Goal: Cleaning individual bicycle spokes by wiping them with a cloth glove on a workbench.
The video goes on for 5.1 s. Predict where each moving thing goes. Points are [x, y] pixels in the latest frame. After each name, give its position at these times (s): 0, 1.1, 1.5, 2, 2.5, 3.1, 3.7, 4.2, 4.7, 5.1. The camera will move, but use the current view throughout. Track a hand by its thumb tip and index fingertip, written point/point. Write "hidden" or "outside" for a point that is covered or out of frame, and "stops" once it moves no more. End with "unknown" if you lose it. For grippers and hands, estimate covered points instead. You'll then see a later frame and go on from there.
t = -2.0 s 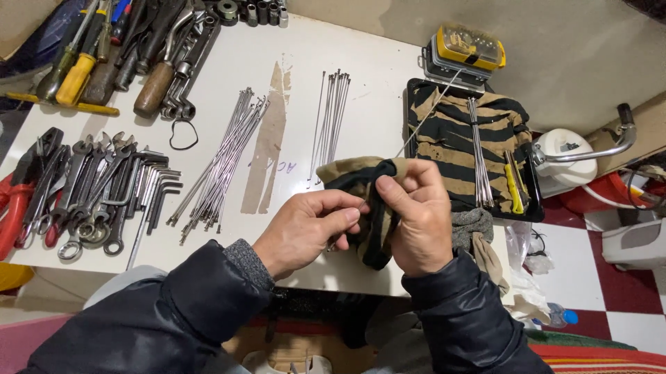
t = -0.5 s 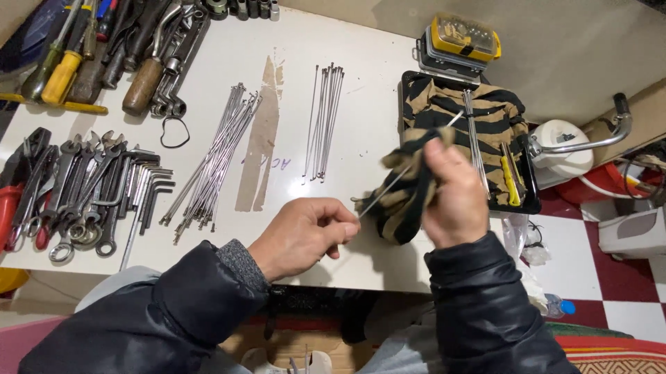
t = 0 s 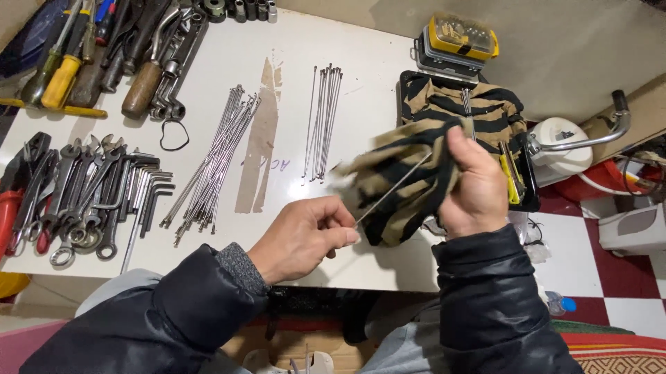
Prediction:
metal bicycle spoke: [391, 190] [389, 157] [396, 190] [392, 177] [386, 174] [393, 197] [382, 182] [385, 199] stops
black and tan striped wiping cloth: [404, 181] [365, 206] [417, 179] [382, 202] [375, 209] [418, 188] [383, 199] [410, 193] [411, 192] [404, 184]
left hand: [355, 236]/[354, 228] [347, 212]/[359, 212] [353, 230]/[362, 229] [348, 220]/[360, 220] [346, 216]/[347, 213] [350, 236]/[357, 239] [346, 226]/[347, 222] [352, 236]/[358, 235] [345, 227]/[348, 228] [348, 230]/[356, 234]
right hand: [451, 126]/[446, 144] [372, 180]/[368, 179] [465, 126]/[449, 135] [400, 166]/[398, 173] [376, 184]/[376, 189] [450, 127]/[440, 142] [397, 161]/[388, 164] [427, 149]/[411, 135] [444, 147]/[424, 140] [454, 142]/[437, 134]

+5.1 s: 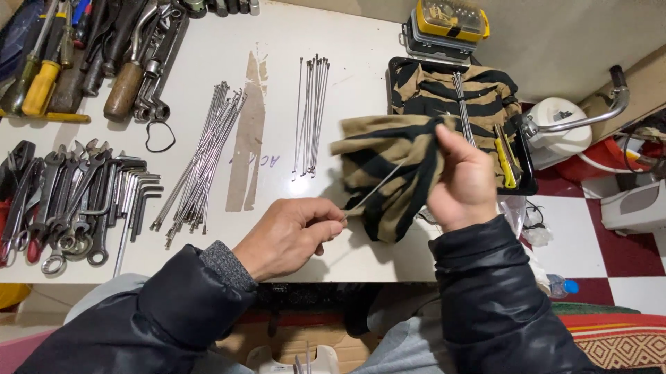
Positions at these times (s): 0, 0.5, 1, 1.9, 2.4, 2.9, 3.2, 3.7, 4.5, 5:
metal bicycle spoke: [374, 191] [370, 172] [373, 178] [371, 162] [369, 173] [364, 207] [350, 216] [348, 222] [348, 244] [340, 230]
black and tan striped wiping cloth: [393, 175] [355, 193] [384, 187] [355, 200] [371, 195] [396, 181] [373, 182] [392, 183] [382, 192] [378, 194]
left hand: [336, 224]/[345, 228] [333, 217]/[347, 222] [338, 219]/[348, 218] [334, 212]/[347, 212] [339, 222]/[340, 218] [340, 246]/[341, 244] [347, 224]/[357, 220] [345, 233]/[354, 232] [347, 250]/[351, 251] [336, 240]/[340, 238]
right hand: [441, 128]/[424, 121] [385, 167]/[375, 162] [394, 143]/[381, 144] [365, 175]/[360, 171] [378, 160]/[380, 171] [431, 130]/[422, 132] [394, 146]/[388, 146] [416, 140]/[412, 138] [402, 161]/[396, 158] [401, 161]/[394, 155]

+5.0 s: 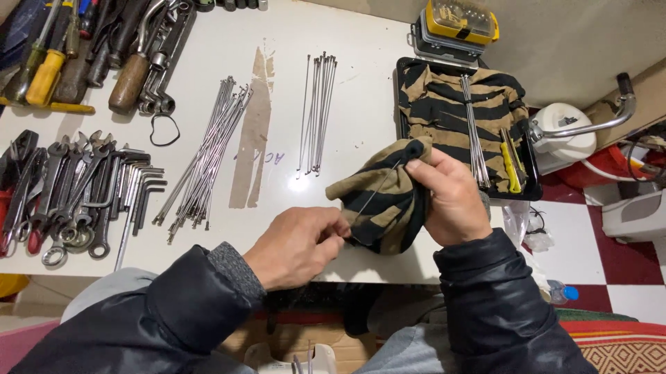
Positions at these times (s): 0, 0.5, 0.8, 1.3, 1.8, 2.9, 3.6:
metal bicycle spoke: [346, 231] [341, 261] [343, 229] [343, 263] [332, 199] [348, 208] [377, 168]
black and tan striped wiping cloth: [385, 195] [380, 199] [380, 199] [378, 197] [392, 202] [364, 201] [361, 206]
left hand: [341, 240]/[345, 239] [351, 262]/[353, 253] [334, 246]/[337, 248] [347, 269]/[350, 265] [326, 207]/[335, 204] [348, 215]/[358, 213] [346, 222]/[350, 218]
right hand: [409, 163]/[402, 156] [401, 171]/[394, 168] [402, 169]/[397, 165] [403, 168]/[396, 166] [428, 159]/[417, 143] [382, 174]/[376, 158] [369, 183]/[370, 163]

